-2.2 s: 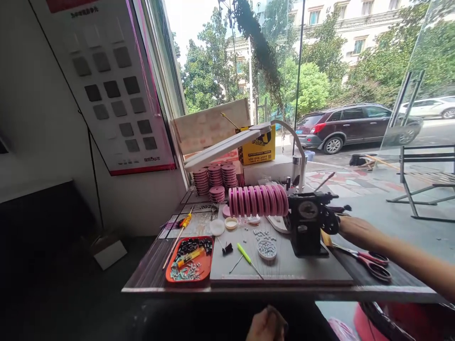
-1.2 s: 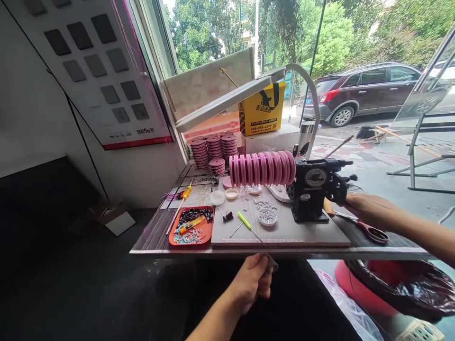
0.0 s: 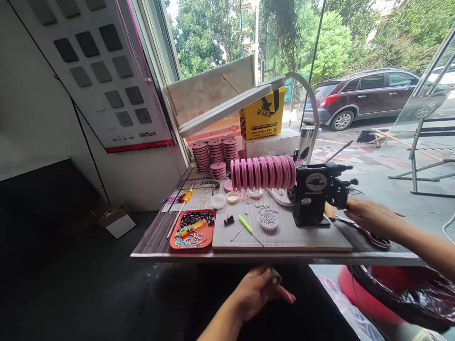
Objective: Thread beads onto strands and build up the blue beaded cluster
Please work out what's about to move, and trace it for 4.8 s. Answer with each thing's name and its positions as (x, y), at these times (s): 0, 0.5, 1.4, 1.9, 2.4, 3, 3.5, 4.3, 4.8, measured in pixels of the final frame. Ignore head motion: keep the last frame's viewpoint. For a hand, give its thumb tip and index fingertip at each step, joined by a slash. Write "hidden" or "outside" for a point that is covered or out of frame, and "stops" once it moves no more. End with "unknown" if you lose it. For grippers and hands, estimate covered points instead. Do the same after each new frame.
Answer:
bundle of thin clear strands: hidden hidden hidden (283, 305) (285, 316) outside outside outside outside
left hand: (271, 266)/(274, 283) (274, 270)/(279, 289) outside unknown
right hand: (345, 210)/(341, 212) (299, 253)/(290, 238) (267, 249)/(263, 257) (269, 254)/(260, 252) unknown

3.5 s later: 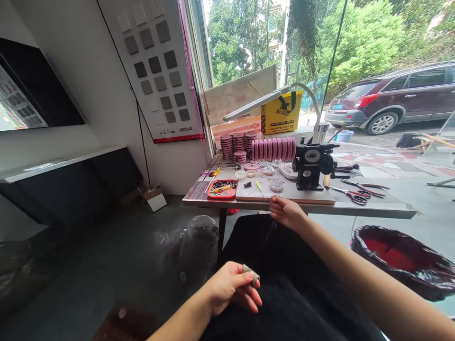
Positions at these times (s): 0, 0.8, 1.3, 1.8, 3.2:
left hand: (260, 272)/(257, 287) (272, 290)/(267, 304) (273, 296)/(271, 309) (276, 301)/(281, 311) (220, 263)/(216, 266)
right hand: (270, 195)/(264, 197) (272, 193)/(268, 199) (269, 200)/(263, 202) (279, 206)/(275, 207) (286, 202)/(286, 212)

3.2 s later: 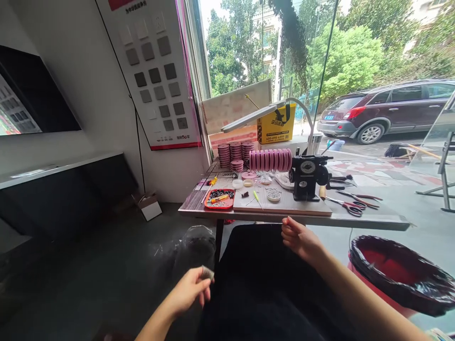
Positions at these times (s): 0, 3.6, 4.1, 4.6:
right hand: (285, 215)/(285, 226) (279, 172)/(276, 172) (276, 169)/(270, 179) (275, 172)/(271, 182)

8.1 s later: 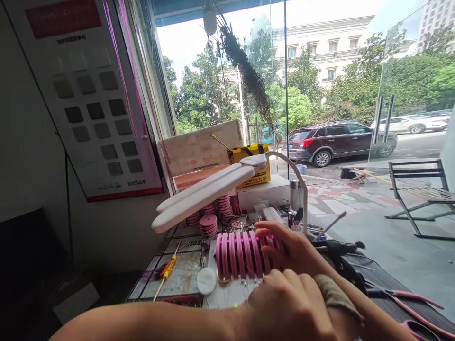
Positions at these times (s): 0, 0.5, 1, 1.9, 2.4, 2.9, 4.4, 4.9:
bundle of thin clear strands: (243, 289) hidden hidden hidden hidden hidden outside hidden
right hand: (262, 244)/(254, 230) (263, 265)/(246, 248) (267, 259)/(247, 247) outside outside unknown

